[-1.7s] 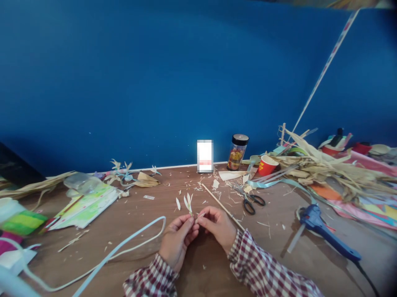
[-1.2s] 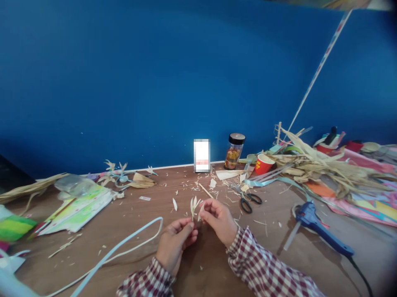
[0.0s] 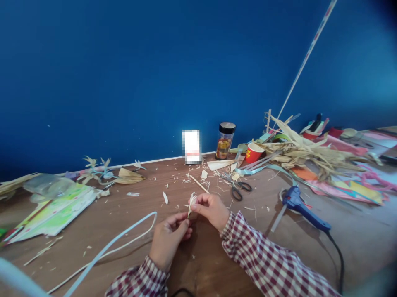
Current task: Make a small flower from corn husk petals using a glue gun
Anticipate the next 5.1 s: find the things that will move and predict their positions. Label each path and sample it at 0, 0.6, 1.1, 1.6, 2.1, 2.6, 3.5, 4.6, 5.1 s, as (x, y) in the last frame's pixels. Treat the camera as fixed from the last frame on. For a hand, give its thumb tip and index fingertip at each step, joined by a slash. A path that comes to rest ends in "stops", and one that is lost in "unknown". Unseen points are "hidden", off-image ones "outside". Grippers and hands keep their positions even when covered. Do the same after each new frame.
right hand: (191, 207)/(193, 208) (191, 207)/(194, 207) (191, 206)/(193, 208) (190, 206)/(193, 208) (189, 206)/(193, 206) (190, 208)/(193, 207) (189, 208)/(193, 208) (193, 210)/(188, 200) (190, 213)/(187, 209)

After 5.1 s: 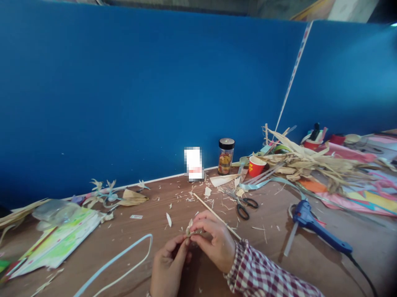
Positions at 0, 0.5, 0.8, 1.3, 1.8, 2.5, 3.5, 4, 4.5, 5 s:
small corn husk flower: (189, 229) (188, 231) (194, 234) (194, 237) (196, 236) (196, 236) (191, 230) (190, 229) (190, 228) (187, 231)
left hand: (191, 242)/(191, 239) (191, 241)/(192, 240) (191, 246)/(193, 240) (193, 246)/(194, 235) (193, 248)/(197, 245) (194, 248)/(198, 243) (191, 241)/(194, 237) stops
right hand: (194, 237)/(190, 232) (196, 233)/(194, 234) (198, 228)/(196, 227) (196, 231)/(197, 232) (196, 231)/(197, 224) (196, 232)/(197, 222) (192, 234)/(195, 233) (192, 235)/(194, 234) (191, 235)/(194, 233) (191, 238)/(190, 233)

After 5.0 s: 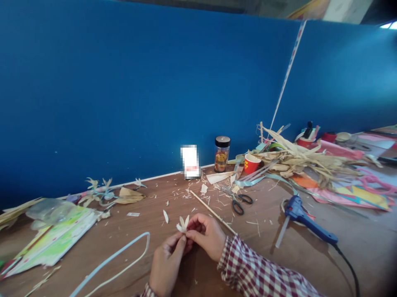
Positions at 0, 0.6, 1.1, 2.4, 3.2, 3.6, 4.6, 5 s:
left hand: (187, 237)/(191, 232) (187, 235)/(189, 234) (186, 235)/(190, 236) (187, 234)/(189, 242) (188, 235)/(191, 238) (188, 237)/(188, 236) (189, 237)/(192, 241) (190, 238)/(192, 243)
right hand: (187, 233)/(186, 229) (195, 224)/(191, 220) (189, 229)/(187, 230) (188, 231)/(188, 233) (188, 228)/(188, 233) (188, 233)/(188, 232) stops

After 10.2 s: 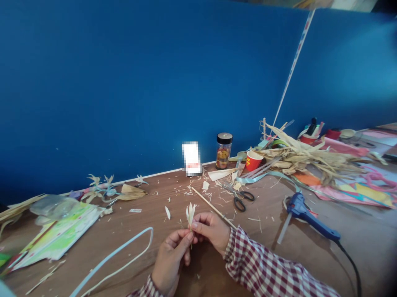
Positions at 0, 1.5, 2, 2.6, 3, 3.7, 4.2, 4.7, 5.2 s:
left hand: (192, 232)/(194, 238) (191, 234)/(190, 230) (190, 235)/(190, 231) (191, 234)/(192, 233) (188, 233)/(191, 232) (189, 233)/(191, 233) (192, 234)/(194, 237) stops
right hand: (191, 223)/(190, 229) (188, 228)/(187, 227) (189, 229)/(187, 228) (188, 230)/(191, 230) (188, 231)/(187, 227) (189, 229)/(187, 228) (189, 226)/(189, 229) (191, 224)/(187, 227) (191, 222)/(188, 228)

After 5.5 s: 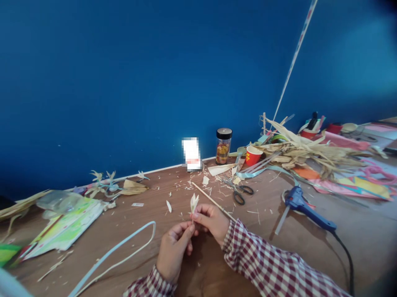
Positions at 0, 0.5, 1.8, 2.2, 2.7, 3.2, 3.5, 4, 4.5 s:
small corn husk flower: (194, 206) (208, 193) (207, 186) (192, 199) (188, 206) stops
left hand: (193, 226)/(196, 228) (201, 233)/(202, 237) (192, 283)/(192, 252) (195, 207)/(197, 204) (193, 212)/(192, 223) (193, 214)/(194, 217) (192, 214)/(193, 218) (190, 212)/(191, 219) (192, 213)/(193, 222)
right hand: (192, 214)/(193, 218) (206, 195)/(206, 200) (206, 193)/(205, 194) (197, 205)/(200, 208) (193, 210)/(197, 212) (192, 213)/(197, 213) (191, 214)/(197, 215) (191, 215)/(194, 213) (191, 215)/(193, 222)

